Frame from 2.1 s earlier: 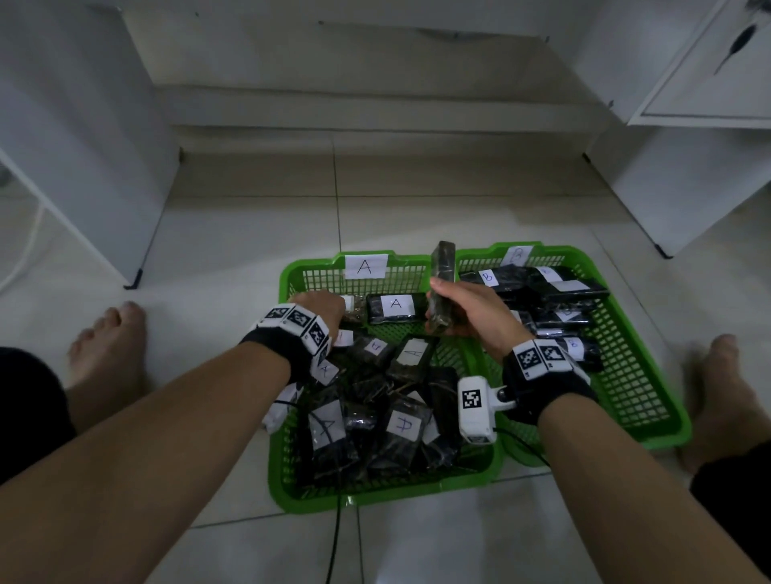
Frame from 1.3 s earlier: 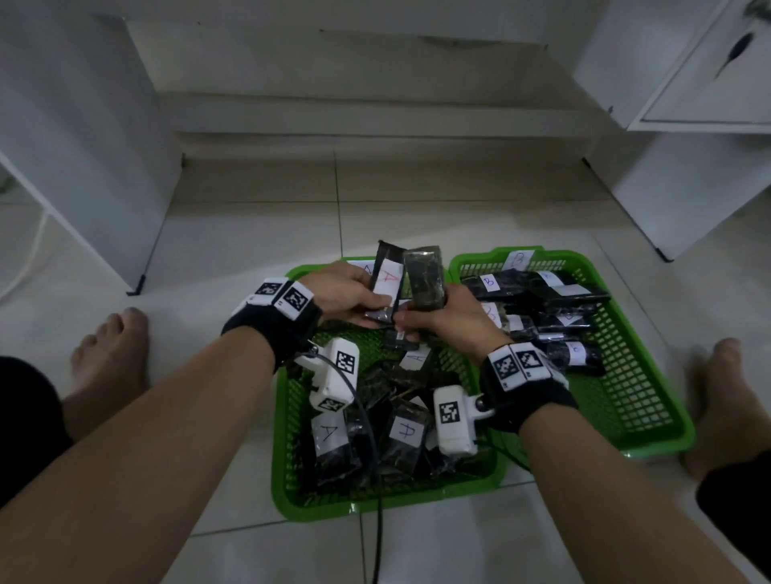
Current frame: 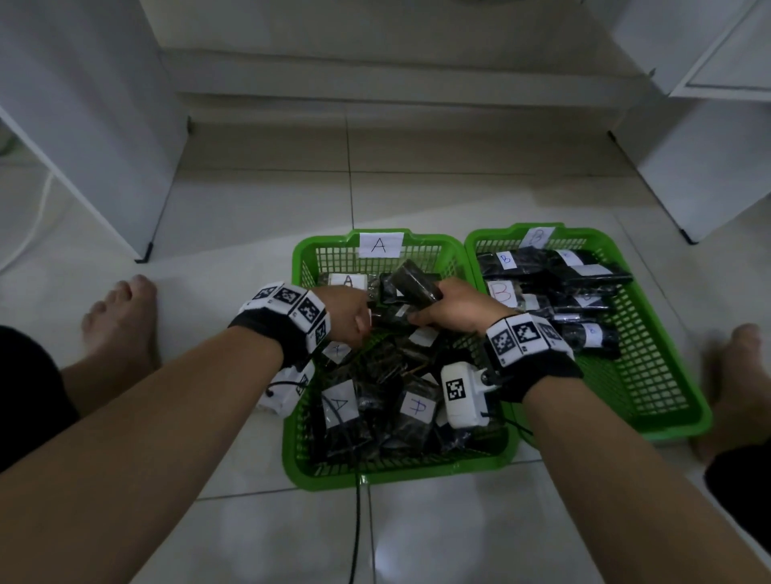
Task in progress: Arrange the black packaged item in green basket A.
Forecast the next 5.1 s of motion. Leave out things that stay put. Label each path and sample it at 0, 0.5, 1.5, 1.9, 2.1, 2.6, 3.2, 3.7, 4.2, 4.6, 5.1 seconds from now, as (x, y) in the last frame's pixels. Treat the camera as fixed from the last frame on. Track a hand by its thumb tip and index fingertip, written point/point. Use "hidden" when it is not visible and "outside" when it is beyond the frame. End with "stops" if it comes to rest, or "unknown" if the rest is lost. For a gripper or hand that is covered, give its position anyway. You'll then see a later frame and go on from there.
long brown-black package labelled A: (416, 284) (470, 258) (473, 274) (423, 292) (400, 301) (324, 311) (337, 349) (335, 345) hidden hidden hidden
black package with red A label: (390, 315) (423, 332) (364, 328) (354, 320) stops
wide black package labelled A: (342, 411) (342, 411) (342, 411) (342, 411) (342, 411) (342, 411) (329, 415) (335, 411) (372, 354) (453, 282) (457, 279)
left hand: (358, 338)/(362, 336) (436, 337)/(414, 308) (335, 330)/(333, 324) (376, 294)/(378, 296) (395, 269)/(386, 273) (339, 271)/(326, 282) (347, 312)/(347, 299) (340, 305)/(366, 278) (341, 305)/(358, 292) (404, 317)/(415, 305) (437, 362)/(445, 337)
right hand: (408, 320)/(416, 315) (461, 260)/(454, 271) (469, 267)/(461, 273) (413, 297)/(435, 276) (388, 314)/(412, 293) (327, 430)/(360, 382) (340, 396)/(369, 389) (340, 398)/(365, 388) (378, 354)/(373, 347) (455, 283)/(455, 268) (461, 278)/(456, 272)

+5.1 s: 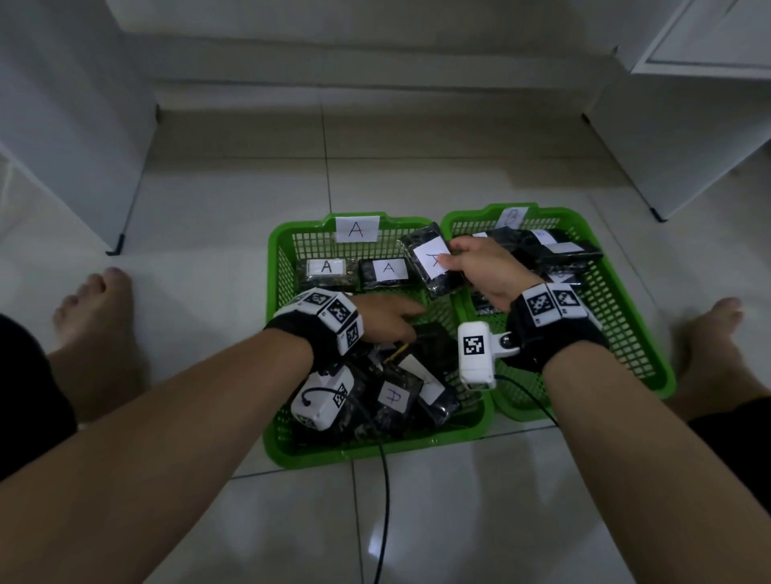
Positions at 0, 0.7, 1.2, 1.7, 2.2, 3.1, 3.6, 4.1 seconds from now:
wide black package labelled A: (432, 259) (404, 254) (391, 296) (387, 303) (383, 301) (392, 304) stops
shiny black package with small A label: hidden hidden hidden hidden hidden (419, 327) (374, 259) (323, 286)
left hand: (415, 341)/(423, 318) (362, 321)/(366, 305) (366, 326)/(352, 300) (367, 331)/(351, 308) (370, 332)/(353, 301) (373, 300)/(362, 303) (352, 247)/(350, 241) (320, 261)/(330, 253)
right hand: (437, 259)/(432, 254) (415, 259)/(407, 254) (407, 293)/(398, 288) (403, 296)/(402, 296) (391, 311)/(400, 295) (434, 322)/(445, 321) (395, 290)/(398, 290) (353, 365)/(342, 316)

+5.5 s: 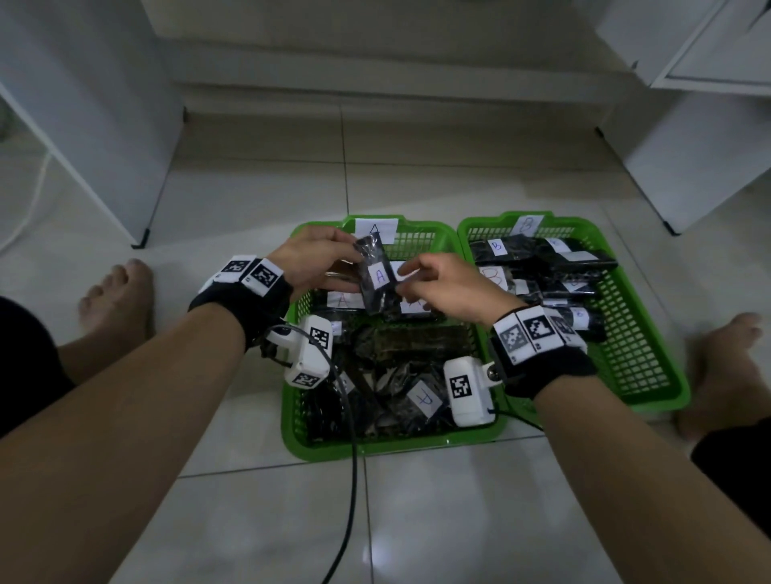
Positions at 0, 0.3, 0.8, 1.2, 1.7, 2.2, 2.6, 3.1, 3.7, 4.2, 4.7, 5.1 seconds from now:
shiny black package with small A label: (376, 273) (423, 269) (431, 277) (443, 276) (424, 275) (445, 258) (427, 242) (442, 231) (434, 257) (435, 265) (435, 270) (435, 274)
long brown-black package labelled A: hidden hidden hidden (408, 325) (370, 289) (339, 246) (372, 287) (365, 284) (367, 296) hidden hidden hidden
left hand: (360, 260)/(362, 254) (351, 297)/(360, 293) (405, 320)/(394, 311) (392, 318)/(394, 311) (359, 232)/(357, 276) (344, 229)/(334, 202) (391, 274)/(401, 262) (352, 300)/(359, 268) (349, 317)/(344, 277) (379, 286)/(365, 273) (360, 294)/(353, 284) (370, 297)/(356, 290)
right hand: (397, 290)/(397, 275) (424, 288)/(425, 280) (438, 291)/(438, 272) (447, 288)/(441, 272) (433, 289)/(423, 274) (452, 254)/(435, 261) (402, 265)/(414, 268) (433, 223)/(434, 257) (439, 271)/(447, 260) (451, 274)/(451, 261) (416, 284)/(414, 276) (420, 302)/(422, 293)

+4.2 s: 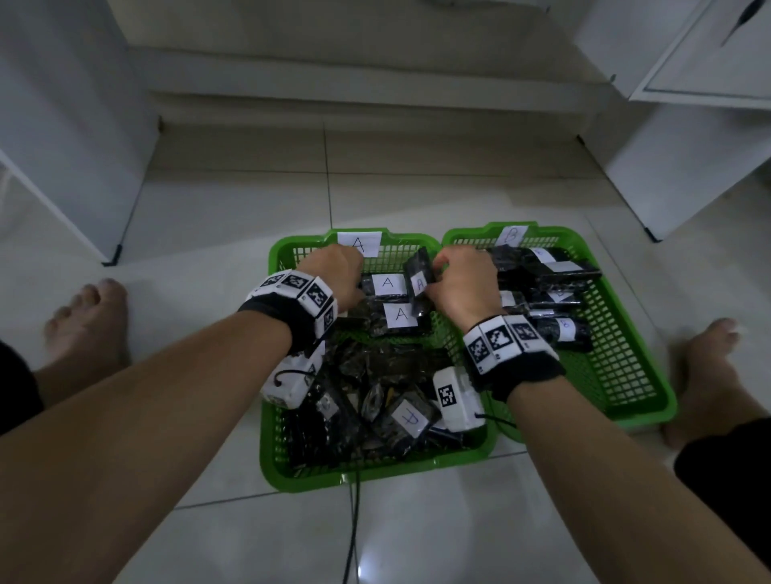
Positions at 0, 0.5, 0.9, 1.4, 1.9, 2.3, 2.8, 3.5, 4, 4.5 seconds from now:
long brown-black package labelled A: (400, 361) (400, 361) (400, 361) (404, 356) (409, 351) (423, 349) (391, 298) (336, 262) (368, 262) (330, 278)
left hand: (362, 302)/(348, 288) (343, 310)/(336, 300) (354, 313)/(339, 307) (387, 359)/(378, 357) (389, 353)/(379, 358) (402, 332)/(398, 329) (376, 291)/(372, 285) (303, 258)/(301, 239) (303, 295)/(304, 290) (299, 300)/(306, 294)
right hand: (436, 288)/(435, 275) (401, 299)/(398, 290) (405, 317)/(407, 307) (386, 378)/(401, 371) (405, 372)/(411, 339) (403, 330)/(411, 326) (406, 314)/(410, 299) (394, 321)/(401, 282) (377, 287)/(378, 265) (355, 286)/(344, 271)

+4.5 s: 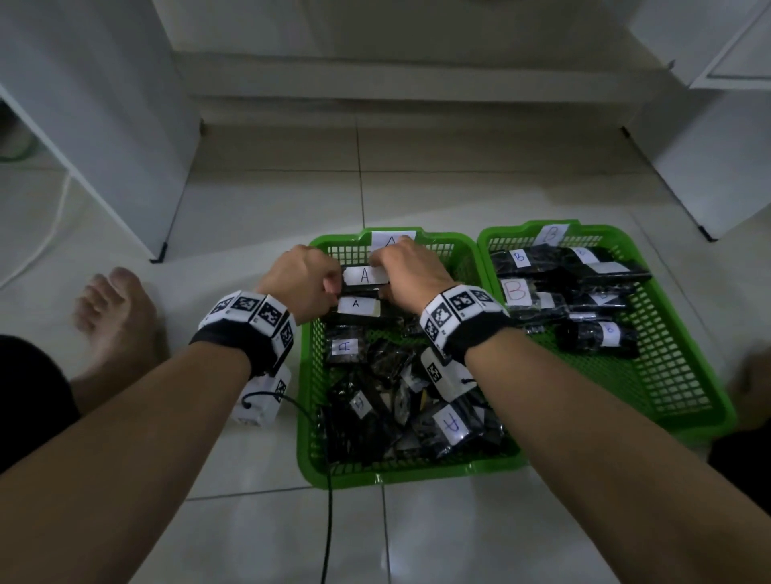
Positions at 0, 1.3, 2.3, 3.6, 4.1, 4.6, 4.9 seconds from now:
shiny black package with small A label: hidden (436, 286) (436, 286) (434, 292) (418, 273) (409, 279) (410, 278)
small black package labelled A: (345, 348) (345, 348) (346, 348) (367, 250) (355, 266) (356, 264) (364, 264)
left hand: (334, 299)/(341, 293) (335, 318)/(332, 298) (336, 321)/(355, 286) (375, 257)/(371, 241) (366, 268)/(360, 255) (351, 267)/(358, 252) (351, 268)/(356, 255)
right hand: (389, 286)/(378, 270) (432, 307)/(432, 309) (374, 339)/(359, 340) (438, 289)/(437, 249) (439, 265)/(437, 259) (433, 274)/(423, 271) (448, 266)/(436, 258)

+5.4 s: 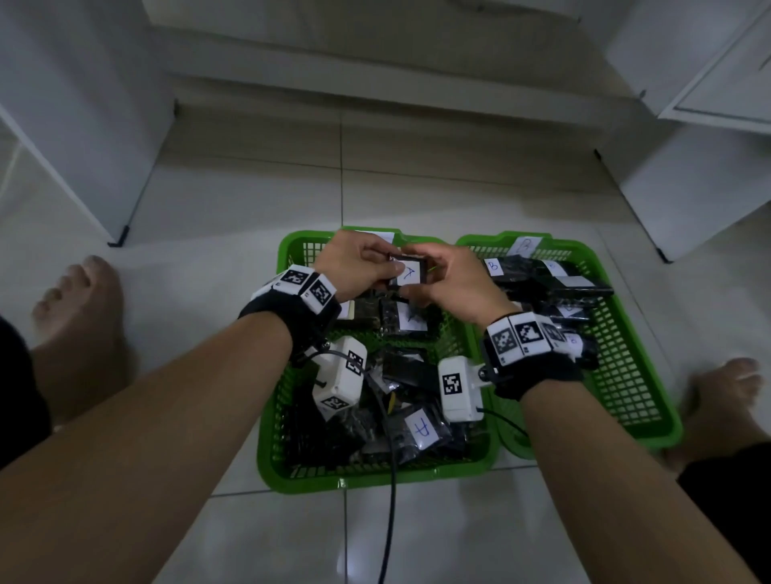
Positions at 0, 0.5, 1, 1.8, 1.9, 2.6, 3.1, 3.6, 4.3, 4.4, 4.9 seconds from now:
shiny black package with small A label: (406, 287) (423, 294) (424, 289) (427, 291) (427, 291) (399, 281) (397, 281) (386, 282) stops
small black package labelled A: (408, 272) (453, 272) (455, 276) (468, 261) (469, 266) hidden hidden hidden (383, 306) (376, 310) (345, 282)
flat glossy black package: (411, 371) (411, 371) (411, 371) (411, 371) (411, 371) (411, 371) (411, 371) (411, 371) (411, 371) (411, 371) (411, 309)
left hand: (399, 267)/(399, 258) (388, 305)/(394, 301) (393, 336)/(394, 305) (398, 309)/(398, 294) (413, 299)/(403, 293) (395, 309)/(389, 305) (391, 305)/(381, 303) (376, 286)/(362, 291) (388, 295)/(385, 290) (379, 295)/(381, 291) (336, 275)/(365, 277)
right hand: (404, 294)/(406, 252) (438, 293)/(450, 263) (443, 297)/(456, 267) (471, 264)/(473, 267) (470, 266)/(475, 266) (430, 308)/(424, 293) (422, 313)/(421, 300) (404, 346)/(408, 314) (399, 324)/(399, 294) (398, 364)/(403, 338) (430, 316)/(419, 289)

